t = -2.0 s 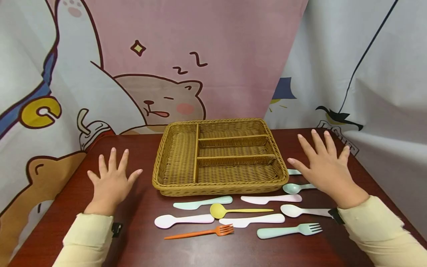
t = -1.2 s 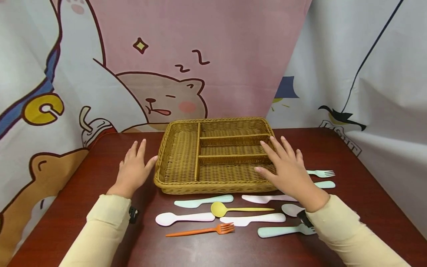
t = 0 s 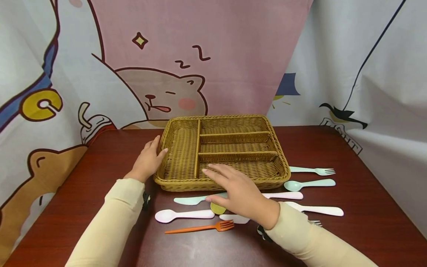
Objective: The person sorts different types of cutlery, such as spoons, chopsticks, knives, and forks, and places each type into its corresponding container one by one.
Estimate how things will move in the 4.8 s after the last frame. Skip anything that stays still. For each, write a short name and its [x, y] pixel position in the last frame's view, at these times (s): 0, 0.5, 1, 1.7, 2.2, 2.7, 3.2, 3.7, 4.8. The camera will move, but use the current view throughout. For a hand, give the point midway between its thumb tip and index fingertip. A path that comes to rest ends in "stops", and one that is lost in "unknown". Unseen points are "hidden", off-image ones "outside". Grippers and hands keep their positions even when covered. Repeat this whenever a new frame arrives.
orange plastic fork: [200, 228] [200, 228] [200, 228] [197, 229] [197, 229] [198, 228] [208, 210] [223, 184] [244, 164]
right hand: [209, 185] [193, 206] [189, 220] [200, 229] [204, 232] [204, 230] [213, 213] [230, 185] [247, 166]

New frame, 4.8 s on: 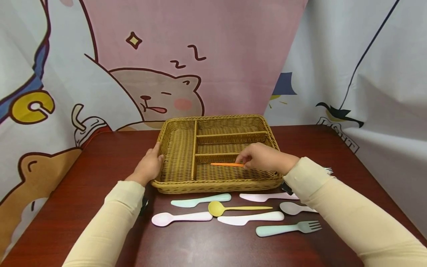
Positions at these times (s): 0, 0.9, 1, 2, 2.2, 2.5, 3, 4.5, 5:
orange plastic fork: [242, 165] [235, 168] [235, 170] [233, 174] stops
right hand: [244, 167] [237, 169] [237, 170] [236, 171] [235, 168] [238, 161] [249, 163] [284, 219] [287, 226]

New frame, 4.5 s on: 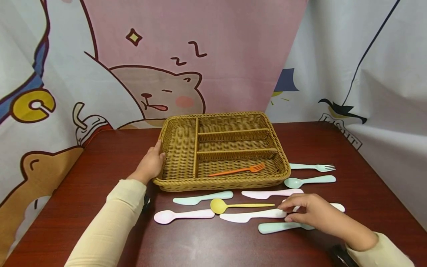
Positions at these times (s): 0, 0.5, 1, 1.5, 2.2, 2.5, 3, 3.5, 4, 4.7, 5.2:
mint plastic fork: [290, 225] [290, 225] [289, 226] [289, 226] [290, 204] [288, 194] [283, 176] [271, 166] [257, 160] [236, 164] [233, 169]
right hand: [286, 216] [290, 224] [290, 229] [289, 230] [288, 207] [285, 197] [281, 178] [270, 170] [257, 161] [237, 166] [234, 171]

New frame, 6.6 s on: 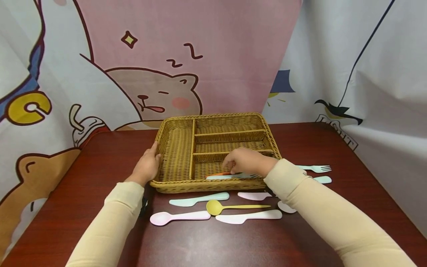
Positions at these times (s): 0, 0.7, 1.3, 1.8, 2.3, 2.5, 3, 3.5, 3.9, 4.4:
mint plastic fork: [309, 168] [309, 168] [309, 168] [309, 168] [309, 168] [309, 168] [296, 168] [296, 168] [296, 162] [295, 151]
right hand: [231, 171] [256, 145] [286, 139] [296, 148] [301, 160] [302, 162] [302, 168] [303, 169] [304, 162] [303, 147]

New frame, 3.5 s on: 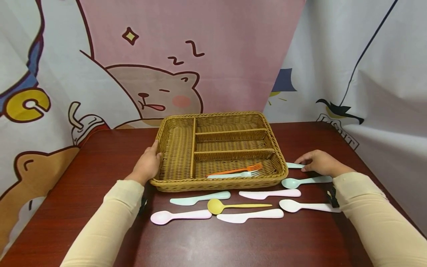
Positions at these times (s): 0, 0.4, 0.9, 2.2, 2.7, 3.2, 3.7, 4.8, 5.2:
mint plastic fork: [303, 166] [304, 160] [304, 148] [269, 139] [258, 142] [244, 151] [231, 157] [227, 169] [227, 169]
right hand: [305, 168] [306, 161] [305, 147] [270, 138] [257, 142] [242, 152] [231, 159] [227, 171] [228, 172]

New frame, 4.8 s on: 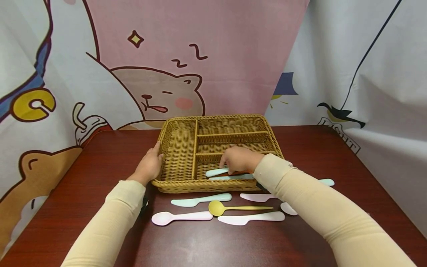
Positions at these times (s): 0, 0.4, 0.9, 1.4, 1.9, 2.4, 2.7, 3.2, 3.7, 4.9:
right hand: [229, 172] [229, 173] [231, 168] [239, 157] [253, 154] [272, 156] [287, 161] [307, 170] [313, 181] [324, 209]

